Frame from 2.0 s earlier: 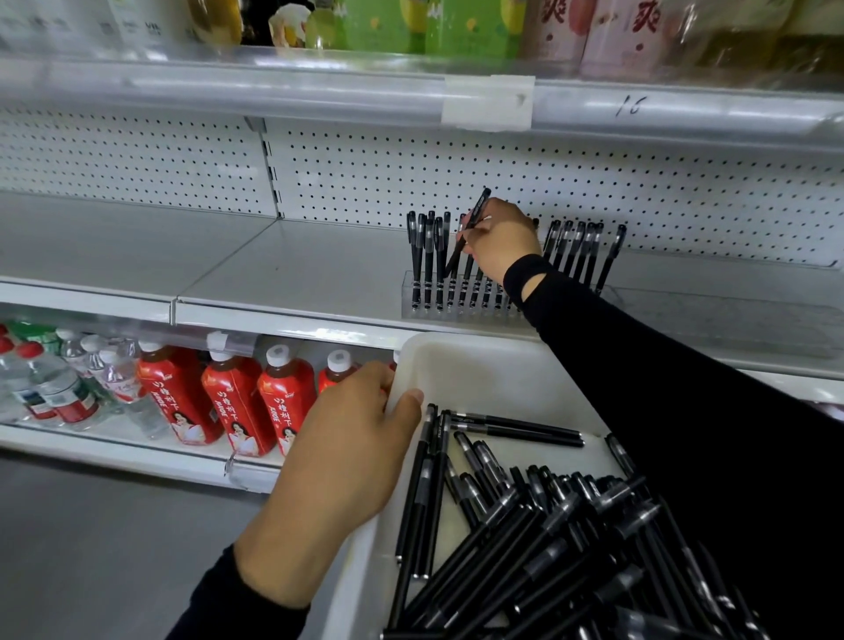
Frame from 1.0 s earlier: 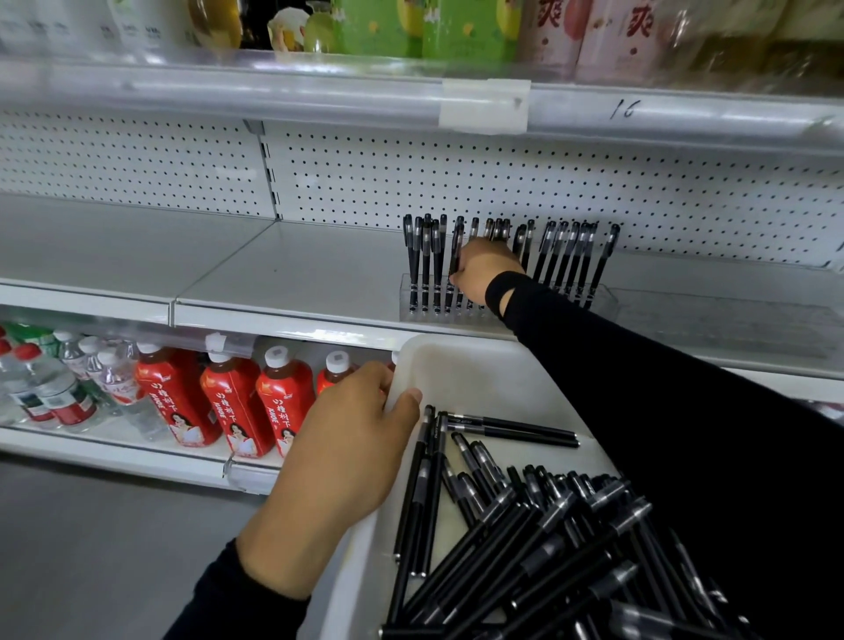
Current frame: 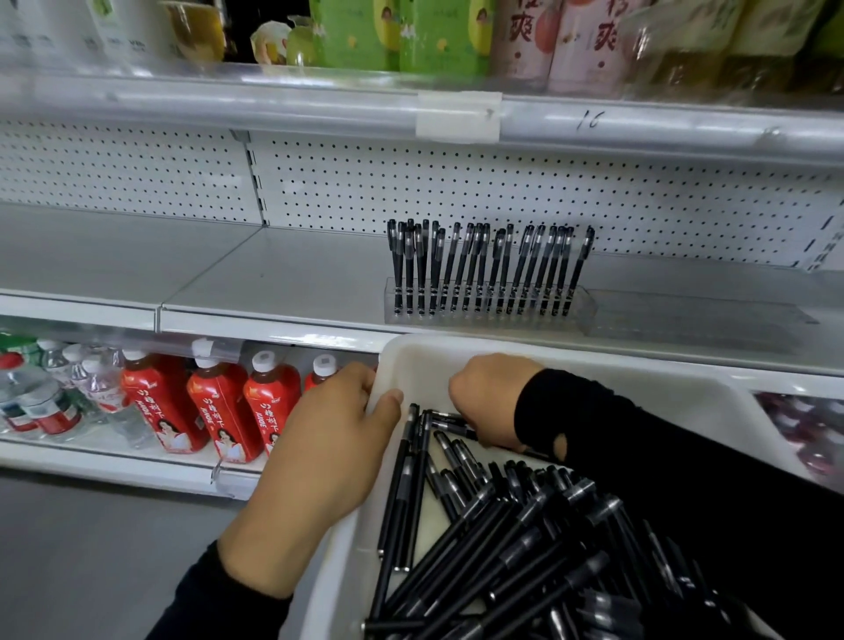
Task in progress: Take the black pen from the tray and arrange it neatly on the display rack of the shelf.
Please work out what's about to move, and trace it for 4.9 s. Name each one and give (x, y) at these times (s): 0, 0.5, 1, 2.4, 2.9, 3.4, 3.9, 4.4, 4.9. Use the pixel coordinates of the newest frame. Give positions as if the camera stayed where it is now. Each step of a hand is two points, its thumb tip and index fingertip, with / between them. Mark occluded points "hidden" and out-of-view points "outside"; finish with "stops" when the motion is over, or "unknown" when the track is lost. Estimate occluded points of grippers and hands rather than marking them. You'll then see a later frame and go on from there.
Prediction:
white plastic tray: (561, 508) (565, 513) (562, 505) (554, 491) (559, 501) (556, 497) stops
black capped pen: (472, 422) (502, 363) (465, 231) (437, 270) (437, 270) hidden hidden hidden hidden
black capped pen: (471, 433) (471, 433) (471, 433) (471, 433) (475, 433) (470, 287) (469, 241) (462, 267) hidden
right hand: (490, 420)/(495, 420) (478, 339)/(497, 351) (464, 230)/(469, 242) (454, 272)/(480, 290) (485, 423)/(502, 424) (467, 273)/(475, 281) (471, 238)/(478, 241) (461, 267)/(471, 280) (427, 297)/(454, 320)

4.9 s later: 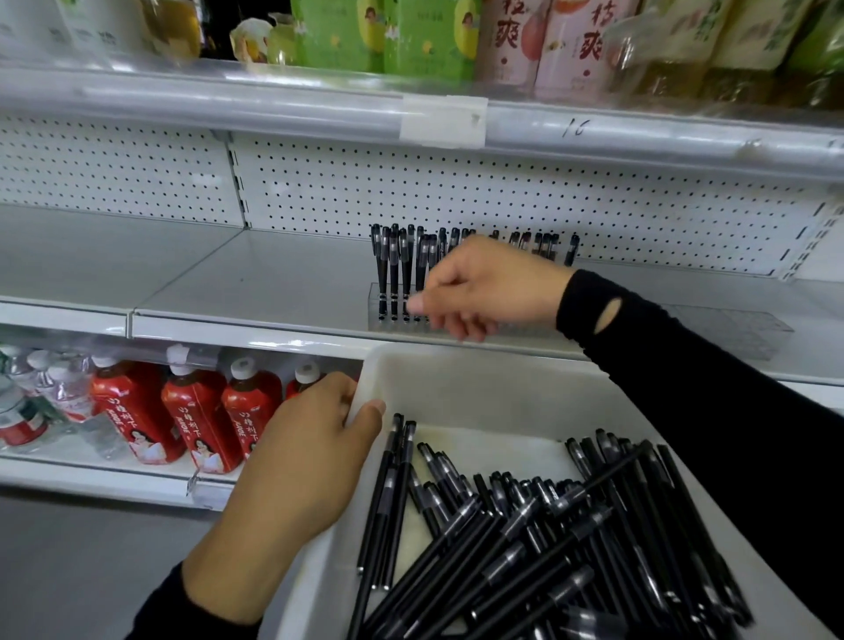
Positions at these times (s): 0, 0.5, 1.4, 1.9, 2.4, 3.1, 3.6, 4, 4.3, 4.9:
black capped pen: hidden hidden (461, 258) (461, 271) (453, 275) (461, 275) (461, 275) hidden hidden hidden
black capped pen: hidden hidden (440, 488) (440, 488) (440, 488) (440, 488) (440, 490) (464, 310) (494, 245) (477, 257)
right hand: (409, 305)/(437, 328) (438, 485)/(479, 482) (471, 239)/(476, 243) (469, 253)/(481, 258) (450, 266)/(459, 274) (430, 394)/(458, 407) (419, 479)/(452, 477) (468, 285)/(475, 299) (499, 238)/(499, 241) (480, 246)/(488, 258)

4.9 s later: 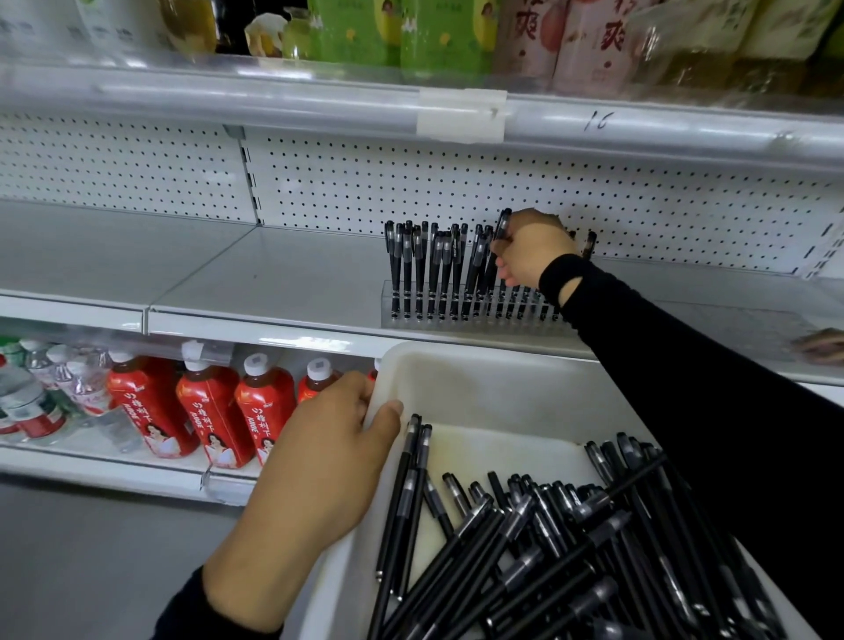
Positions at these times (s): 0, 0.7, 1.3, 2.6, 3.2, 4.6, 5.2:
white plastic tray: (561, 508) (561, 509) (569, 520) (563, 513) (562, 513) (575, 524) (573, 525)
black capped pen: (493, 255) (487, 277) (488, 278) hidden hidden hidden hidden
black capped pen: (414, 508) (414, 508) (414, 516) (517, 246) (506, 247) hidden hidden
black capped pen: hidden hidden hidden hidden hidden (409, 526) (467, 462)
right hand: (496, 244)/(503, 256) (484, 284)/(503, 291) (409, 487)/(475, 485) (517, 231)/(516, 238) (510, 232)/(508, 236) (404, 532)/(394, 518) (447, 440)/(453, 430)

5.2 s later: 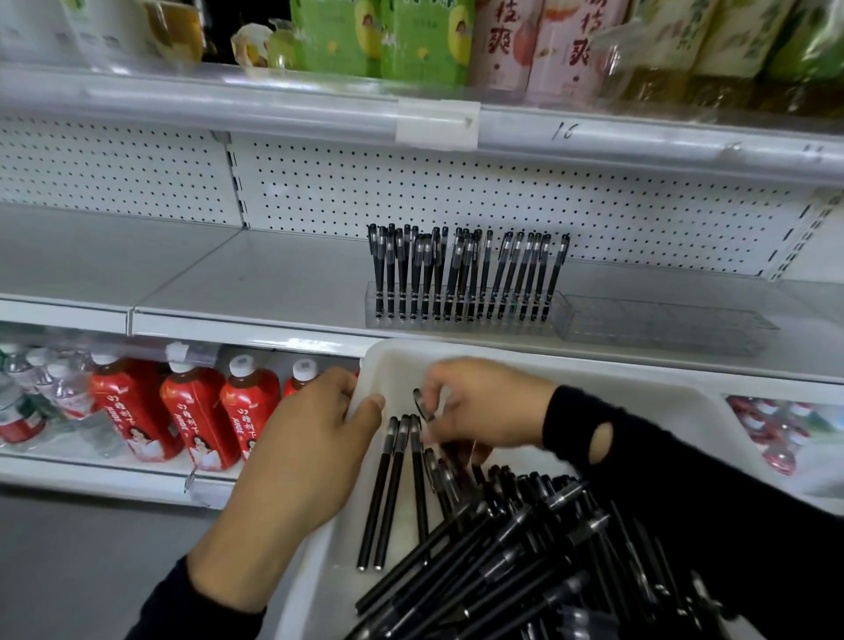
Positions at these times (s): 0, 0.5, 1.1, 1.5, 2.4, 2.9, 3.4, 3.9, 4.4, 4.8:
white plastic tray: (541, 505) (537, 504) (535, 502) (540, 507) (540, 519) (545, 529) (544, 524) (542, 523) (542, 520) (538, 513)
black capped pen: (440, 446) (511, 236) (495, 252) (494, 272) (501, 280) (501, 280) (501, 280) (501, 280) hidden hidden
black capped pen: (415, 556) (415, 556) (415, 556) (415, 556) (415, 556) (416, 573) (448, 537) (447, 455) (546, 233) (518, 254)
right hand: (425, 431)/(432, 421) (505, 229)/(510, 221) (495, 247)/(500, 244) (487, 268)/(495, 275) (468, 327)/(487, 327) (470, 534)/(451, 512) (417, 513)/(394, 492) (444, 464)/(434, 434) (542, 234)/(538, 232) (517, 255)/(512, 258)

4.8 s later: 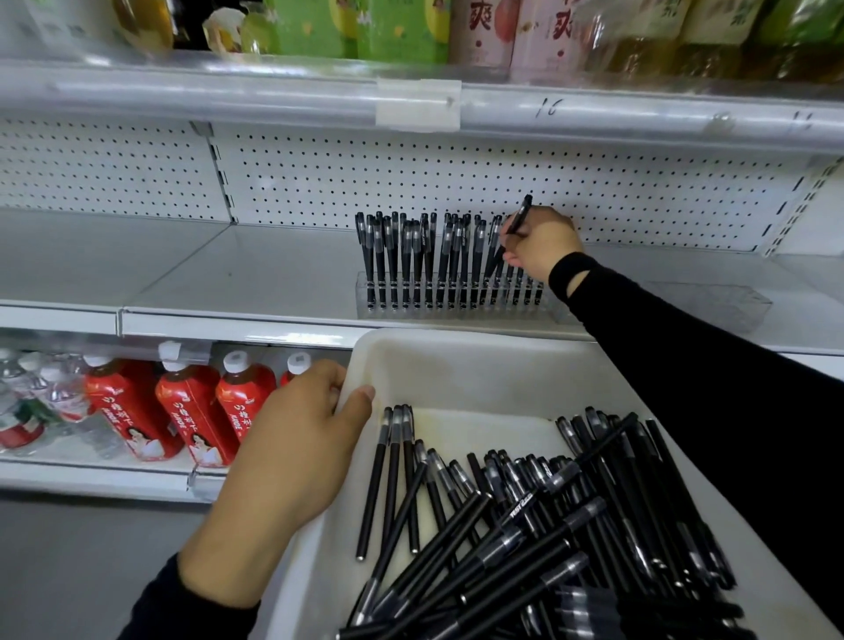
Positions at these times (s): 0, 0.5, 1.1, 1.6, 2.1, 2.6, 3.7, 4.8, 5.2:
black capped pen: (508, 238) (494, 260) (491, 263) hidden hidden hidden hidden hidden hidden
black capped pen: (390, 542) (390, 542) (390, 542) (389, 554) (430, 485) (469, 365) (518, 230) (504, 262) (505, 257)
left hand: (366, 379)/(364, 393) (368, 379)/(365, 396) (366, 379)/(365, 395) (371, 381)/(366, 403) (369, 382)/(368, 398) (367, 381)/(364, 398) (370, 379)/(367, 393) (361, 386)/(358, 416) (364, 361)/(369, 382)
right hand: (507, 238)/(503, 242) (492, 255)/(503, 260) (495, 260)/(513, 263) (405, 529)/(384, 514) (407, 474)/(411, 477) (462, 357)/(473, 344) (512, 238)/(515, 236) (499, 263)/(508, 273) (500, 259)/(511, 257)

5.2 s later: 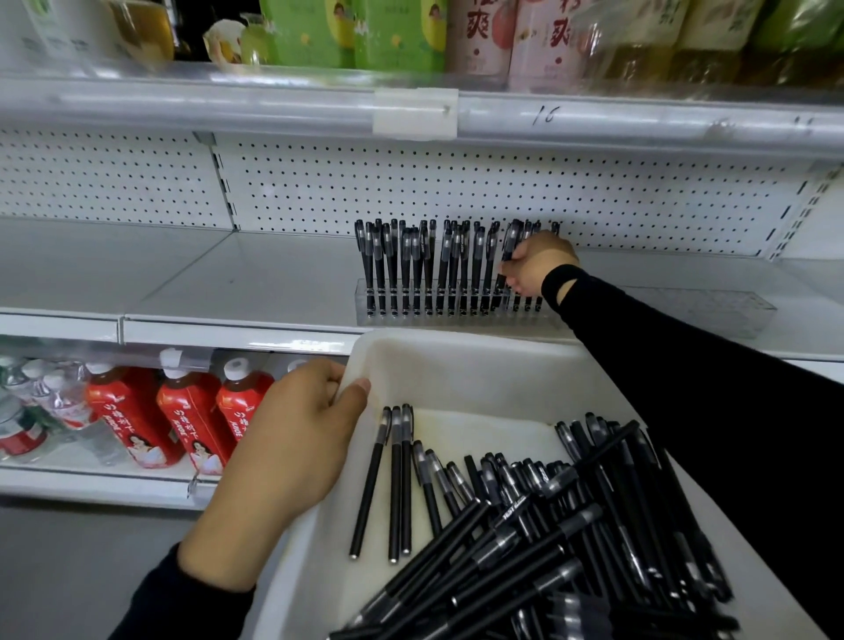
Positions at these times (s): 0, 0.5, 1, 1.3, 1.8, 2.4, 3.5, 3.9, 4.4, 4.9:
white plastic tray: (527, 495) (501, 478) (509, 477) (513, 478) (511, 476) (510, 476) (507, 479) (504, 477) (504, 480) (510, 484)
black capped pen: hidden hidden hidden hidden hidden hidden (538, 228) (516, 265) stops
left hand: (361, 370)/(366, 391) (336, 356)/(337, 378) (347, 361)/(345, 375) (349, 362)/(348, 373) (349, 363)/(348, 373) (348, 363)/(351, 372) (347, 365)/(348, 377) (346, 365)/(353, 377) (345, 366)/(349, 374) (342, 363)/(345, 377)
right hand: (500, 266)/(511, 263) (494, 279)/(516, 279) (444, 340)/(464, 350) (449, 452)/(427, 433) (412, 476)/(445, 465) (414, 513)/(431, 498) (544, 216)/(550, 216) (521, 253)/(528, 263) (510, 249)/(531, 270) (376, 449)/(390, 456)

